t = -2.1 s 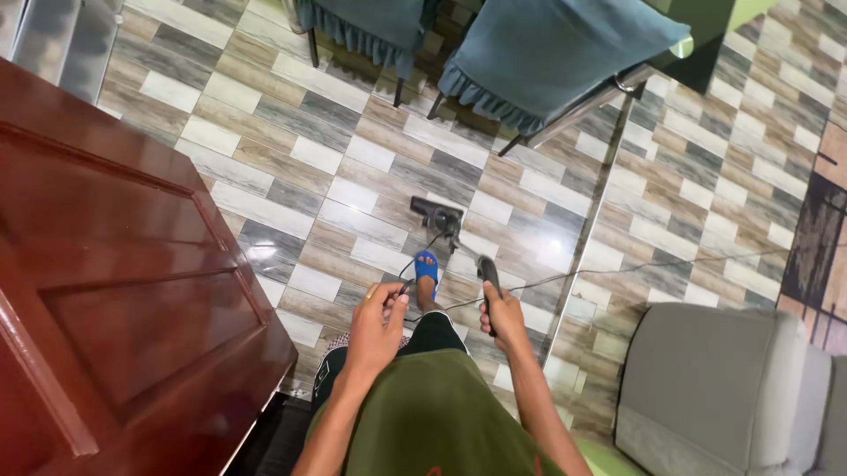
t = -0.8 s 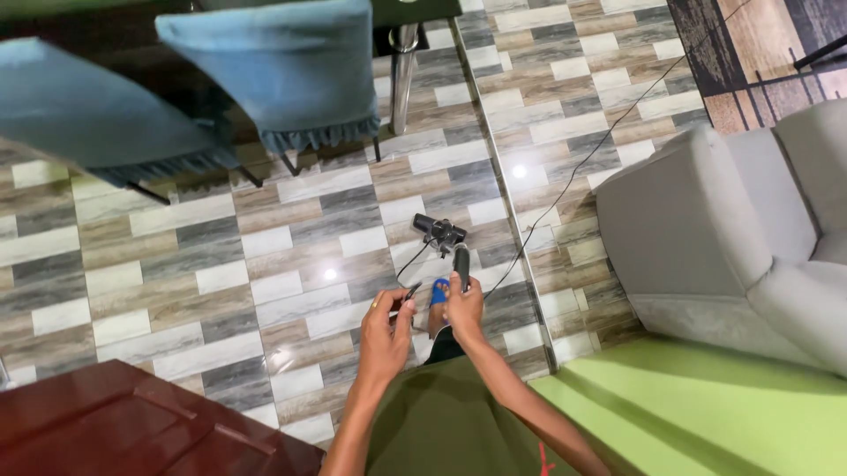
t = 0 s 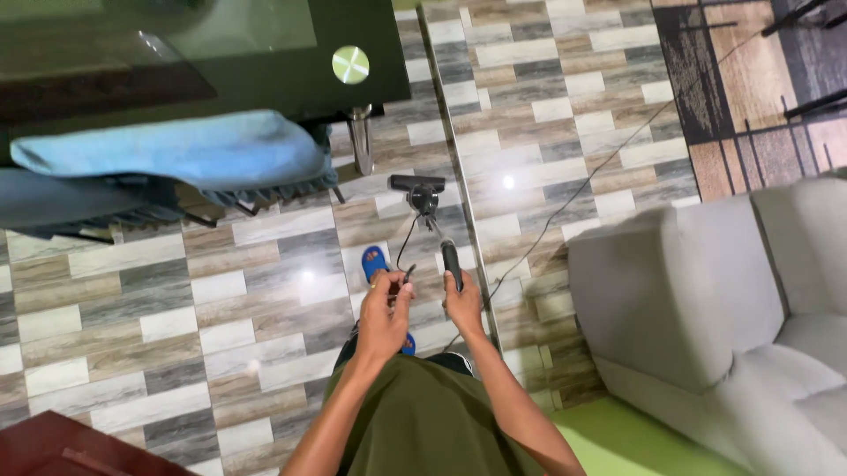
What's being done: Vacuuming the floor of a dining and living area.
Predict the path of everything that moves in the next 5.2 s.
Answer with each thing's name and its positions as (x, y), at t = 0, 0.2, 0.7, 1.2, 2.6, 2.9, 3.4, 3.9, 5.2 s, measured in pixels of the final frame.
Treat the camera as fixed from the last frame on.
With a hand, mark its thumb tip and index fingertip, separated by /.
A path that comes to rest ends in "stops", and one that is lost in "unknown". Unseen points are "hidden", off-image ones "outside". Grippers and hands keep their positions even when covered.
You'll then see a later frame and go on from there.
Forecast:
black stick vacuum cleaner: (427, 213) (427, 169) (436, 73) outside outside outside outside outside (446, 13)
black power cord: (405, 275) (416, 211) (412, 101) (430, 36) (457, 10) (457, 28) (463, 21) (457, 24) (454, 16)
left hand: (409, 286)/(406, 279) (419, 218)/(418, 212) (412, 115)/(411, 100) (435, 48)/(418, 33) (461, 18)/(459, 17) (462, 33)/(458, 33) (469, 24)/(463, 26) (463, 29)/(459, 29) (461, 20)/(457, 21)
right hand: (446, 272)/(447, 279) (452, 233)/(452, 243) (464, 126)/(463, 129) (458, 24)/(461, 35) (469, 10)/(472, 23) outside/(449, 16) (500, 29)/(500, 45) (486, 20)/(485, 36) (492, 31)/(489, 45)

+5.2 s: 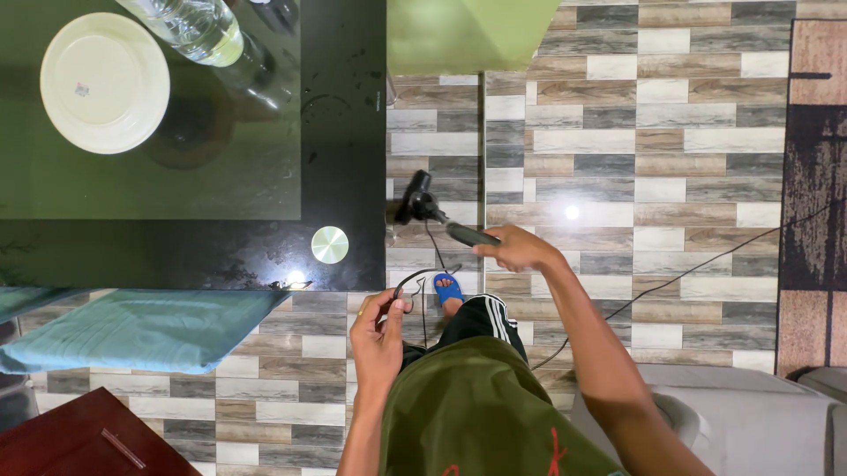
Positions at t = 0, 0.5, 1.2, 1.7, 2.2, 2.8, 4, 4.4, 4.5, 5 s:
black stick vacuum cleaner: (433, 213) (410, 203) (435, 221) (433, 150) (440, 136) (434, 287) (408, 390) (415, 387) (418, 365) (433, 250)
black power cord: (397, 291) (391, 295) (388, 295) (375, 300) (395, 320) (357, 431) outside outside outside (358, 373)
left hand: (401, 302)/(402, 292) (394, 308)/(394, 298) (389, 308)/(391, 296) (380, 313)/(380, 303) (397, 328)/(399, 320) (355, 443)/(361, 430) outside outside outside (357, 388)/(364, 372)
right hand: (474, 252)/(478, 249) (444, 231)/(457, 227) (438, 261)/(436, 269) (440, 197)/(443, 209) (469, 191)/(479, 197) (460, 343)/(464, 350) (433, 434)/(435, 441) (439, 432)/(440, 436) (441, 410)/(442, 415) (454, 292)/(455, 304)

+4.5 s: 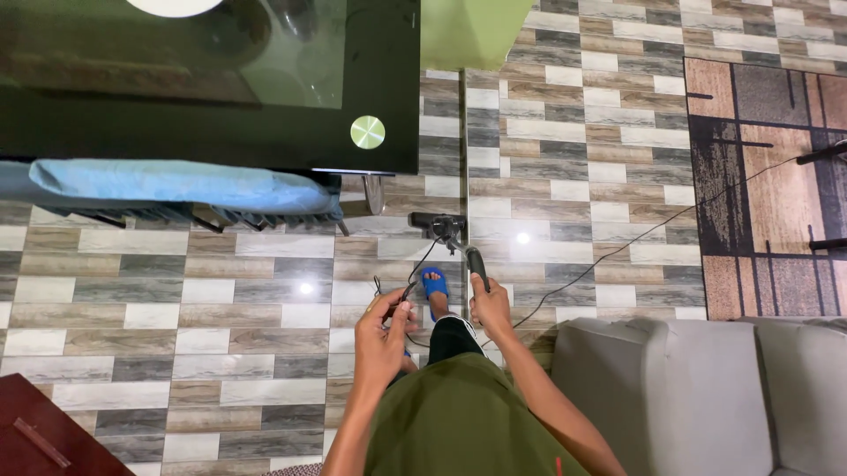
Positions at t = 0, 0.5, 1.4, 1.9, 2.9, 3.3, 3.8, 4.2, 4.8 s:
black stick vacuum cleaner: (450, 238) (462, 138) (461, 48) (448, 118) (453, 179) (458, 96) (455, 53) (458, 85) (465, 151)
black power cord: (405, 292) (429, 181) (438, 137) (423, 194) (452, 216) (459, 144) (458, 117) (454, 138) (443, 163)
left hand: (406, 305)/(410, 291) (429, 190)/(432, 183) (442, 143)/(437, 139) (427, 205)/(425, 194) (451, 233)/(452, 219) (461, 156)/(461, 144) (461, 124)/(459, 116) (457, 146)/(456, 137) (445, 171)/(445, 162)
right hand: (474, 275)/(472, 286) (481, 173)/(480, 188) (468, 87)/(467, 106) (458, 160)/(456, 176) (461, 231)/(470, 234) (458, 137)/(465, 147) (459, 101)/(468, 108) (472, 145)/(482, 157) (472, 193)/(475, 202)

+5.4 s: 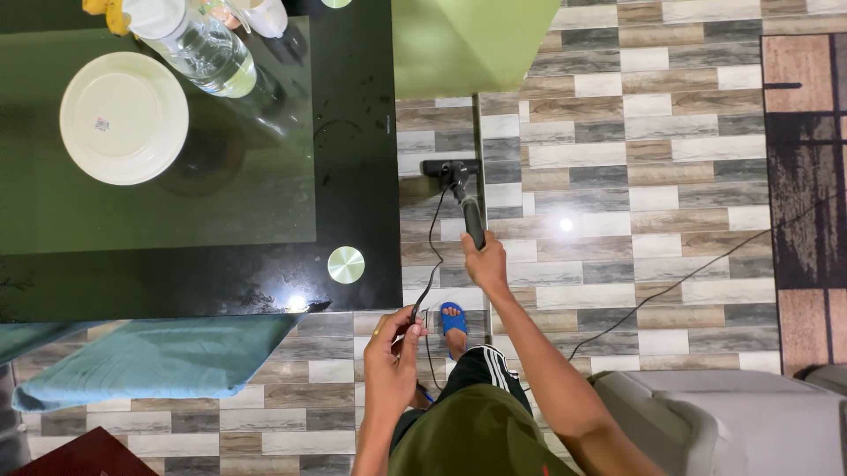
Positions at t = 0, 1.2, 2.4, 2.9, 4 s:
black stick vacuum cleaner: (463, 189) (465, 251) (441, 173) (469, 226) (428, 232)
black power cord: (414, 312) (428, 331) (418, 318) (419, 314) (410, 370)
left hand: (418, 327)/(418, 308) (432, 349)/(433, 330) (424, 337)/(420, 319) (423, 333)/(422, 315) (416, 391)/(413, 371)
right hand: (462, 233)/(470, 243) (481, 310)/(488, 319) (456, 233)/(463, 244) (507, 277)/(512, 277) (471, 289)/(485, 295)

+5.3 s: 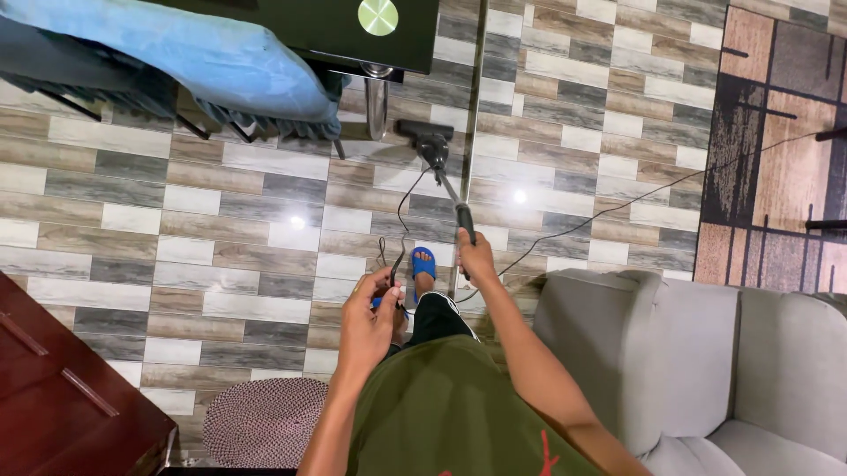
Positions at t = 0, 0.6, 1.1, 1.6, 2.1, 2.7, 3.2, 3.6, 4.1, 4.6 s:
black stick vacuum cleaner: (439, 169) (437, 193) (450, 195) (472, 94) outside outside (459, 36) (417, 130) (394, 217) (330, 288)
black power cord: (393, 272) (396, 277) (408, 251) (430, 142) outside (437, 28) (361, 85) (289, 168) (263, 294) (161, 396)
left hand: (395, 290)/(394, 271) (399, 296)/(400, 276) (410, 266)/(411, 245) (429, 157)/(431, 142) (470, 14)/(468, 0) (441, 33)/(434, 29) (364, 91)/(361, 82) (285, 177)/(290, 166) (265, 299)/(269, 284) (162, 405)/(164, 388)
right hand: (460, 231)/(460, 240) (460, 245)/(463, 256) (469, 244)/(471, 254) (481, 143)/(484, 158) (500, 27)/(499, 46) (491, 7)/(491, 25) (470, 93)/(471, 108) (417, 186)/(417, 202) (396, 276)/(396, 293) (339, 340)/(342, 352)

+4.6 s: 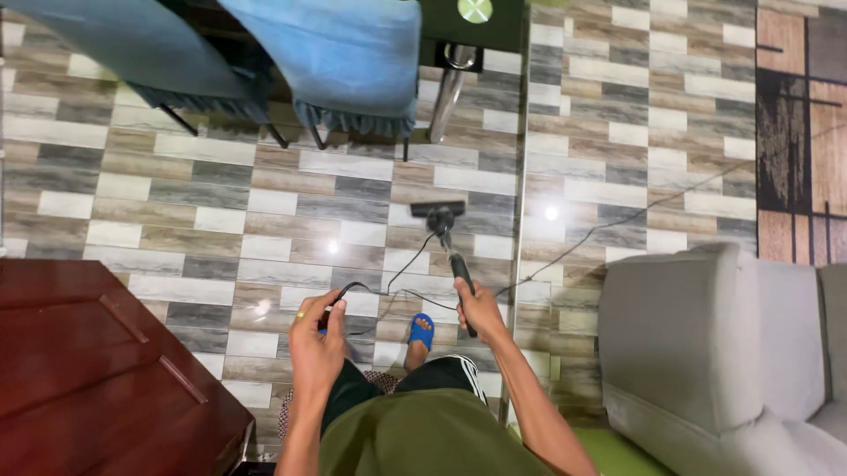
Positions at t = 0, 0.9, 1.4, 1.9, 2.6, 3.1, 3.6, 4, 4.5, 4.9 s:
black stick vacuum cleaner: (445, 234) (300, 249) (316, 169) (340, 148) (312, 162) (302, 184) (329, 143) (341, 146) (337, 151) (313, 171)
black power cord: (339, 296) (152, 315) (211, 280) (258, 234) (227, 258) (229, 257) (252, 228) (277, 204) (269, 199) (250, 219)
left hand: (341, 303)/(340, 291) (149, 322)/(155, 308) (209, 290)/(211, 280) (254, 241)/(258, 237) (225, 267)/(229, 263) (226, 267)/(230, 263) (249, 235)/(252, 230) (274, 211)/(276, 205) (267, 206)/(270, 199) (246, 227)/(251, 220)
right hand: (456, 280)/(457, 294) (329, 288)/(334, 300) (334, 241)/(337, 252) (339, 205)/(344, 217) (318, 222)/(321, 237) (320, 245)/(325, 263) (329, 201)/(332, 216) (336, 176)/(341, 187) (329, 175)/(338, 190) (310, 214)/(316, 231)

